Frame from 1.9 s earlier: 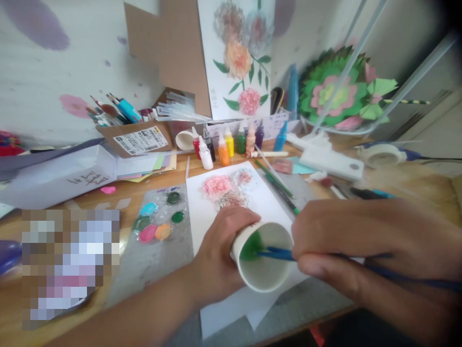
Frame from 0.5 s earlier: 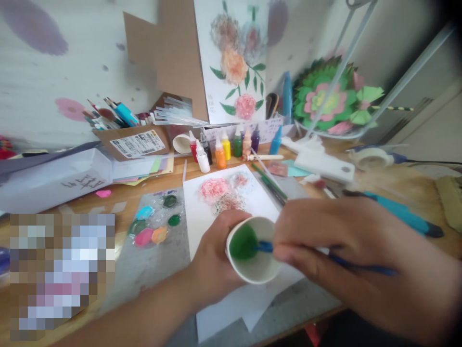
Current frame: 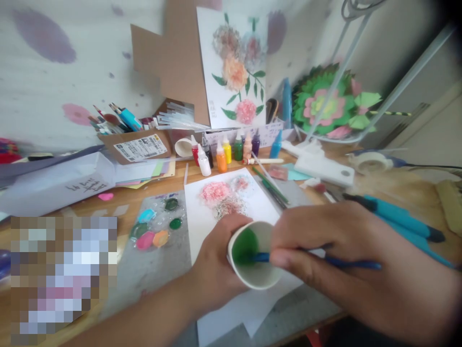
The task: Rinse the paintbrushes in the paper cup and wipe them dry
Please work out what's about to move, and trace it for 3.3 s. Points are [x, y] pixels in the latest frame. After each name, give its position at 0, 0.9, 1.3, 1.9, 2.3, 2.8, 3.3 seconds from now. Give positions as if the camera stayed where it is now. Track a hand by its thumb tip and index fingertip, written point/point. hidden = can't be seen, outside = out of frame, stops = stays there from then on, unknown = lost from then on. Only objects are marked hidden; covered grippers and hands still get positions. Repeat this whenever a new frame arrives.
right hand: [268, 246]/[285, 268] [273, 257]/[281, 269] [273, 254]/[281, 266] [274, 251]/[283, 264] [269, 250]/[286, 266] stops

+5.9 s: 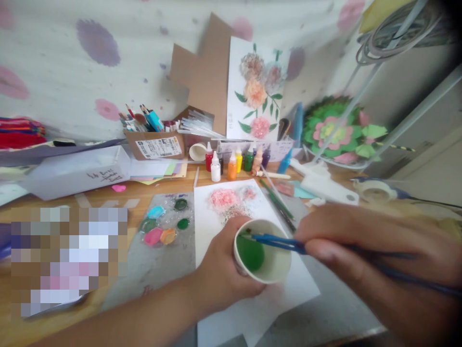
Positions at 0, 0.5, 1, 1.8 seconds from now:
white paper cup: [262, 253] [257, 238] [261, 243] [264, 250]
bunch of blue paintbrushes: [336, 254] hidden hidden [347, 263]
left hand: [275, 284]/[263, 234] [274, 266]/[257, 221] [273, 275]/[259, 226] [273, 282]/[261, 231]

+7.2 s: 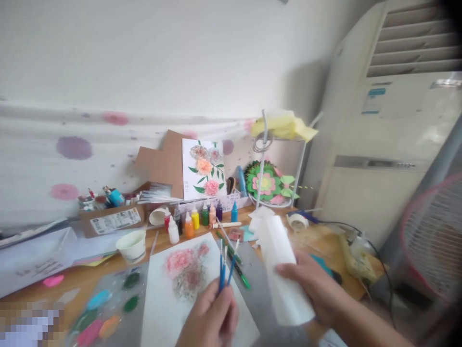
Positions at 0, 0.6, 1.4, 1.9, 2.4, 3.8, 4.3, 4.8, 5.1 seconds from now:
bunch of blue paintbrushes: [224, 278] [245, 329] outside [239, 337] [219, 318] outside outside outside outside
white tissue roll: [284, 270] [265, 334] outside outside outside [254, 217] stops
white tissue sheet: hidden hidden [334, 333] [397, 345] outside [300, 306] [327, 287] outside outside
left hand: [238, 286]/[239, 317] [252, 305]/[252, 331] [251, 340]/outside [254, 338]/outside [228, 311]/[228, 332] outside unknown
right hand: [274, 263]/[264, 253] [280, 316]/[263, 281] [341, 269]/[310, 276] [359, 275]/[383, 332] outside/[271, 317] [283, 287]/[306, 315] [338, 271]/[315, 280] [283, 316]/[312, 345] [283, 297]/[301, 329]

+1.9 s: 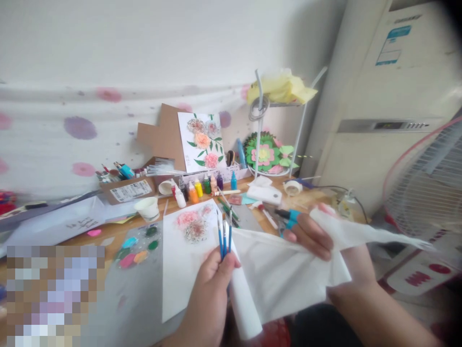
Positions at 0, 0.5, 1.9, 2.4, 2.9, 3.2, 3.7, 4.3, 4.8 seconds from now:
bunch of blue paintbrushes: [225, 253] [211, 243] [262, 265] [261, 270] [260, 276] [258, 275] [251, 275] [246, 268] [247, 268]
white tissue roll: [242, 294] [231, 278] [246, 181] stops
white tissue sheet: [332, 246] [286, 260] [270, 232] [288, 214] [274, 253] [285, 271] [278, 236] [266, 245] [255, 233]
left hand: [235, 251]/[234, 267] [217, 238]/[219, 252] [267, 270]/[265, 299] unknown
right hand: [315, 206]/[327, 241] [256, 270]/[252, 244] [257, 220]/[276, 239] [296, 202]/[282, 212] [255, 236]/[275, 253] [256, 226]/[270, 246] [275, 202]/[271, 218] [262, 235]/[269, 234] [269, 238]/[270, 244]

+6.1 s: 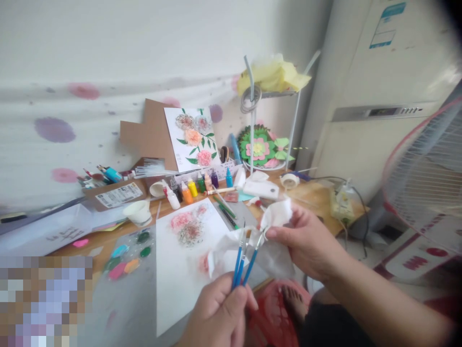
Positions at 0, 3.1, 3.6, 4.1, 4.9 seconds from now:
bunch of blue paintbrushes: [240, 273] hidden hidden [215, 242] [244, 261]
white power bank: [261, 189] [261, 189] [257, 178] [257, 241] [266, 255]
right hand: [263, 230]/[268, 223] [247, 178]/[248, 175] [259, 178]/[258, 172] [262, 228]/[255, 226] [272, 260]/[268, 244]

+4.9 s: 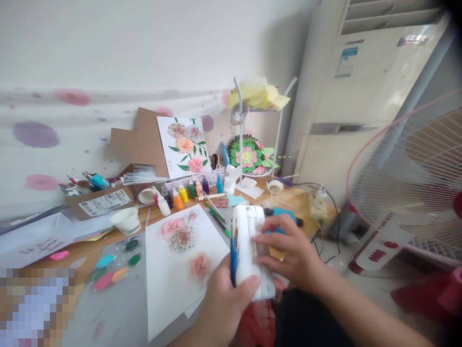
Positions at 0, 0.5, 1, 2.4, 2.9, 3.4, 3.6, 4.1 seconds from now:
bunch of blue paintbrushes: [234, 260] hidden hidden [172, 268] [177, 270] hidden hidden hidden
white power bank: [253, 253] hidden hidden [234, 267] [238, 270] [166, 322] outside outside
right hand: [258, 257]/[254, 242] [290, 222]/[285, 232] [326, 249]/[313, 229] [259, 305]/[257, 233] [276, 305]/[258, 228] [152, 319]/[179, 248] outside/[120, 270] outside

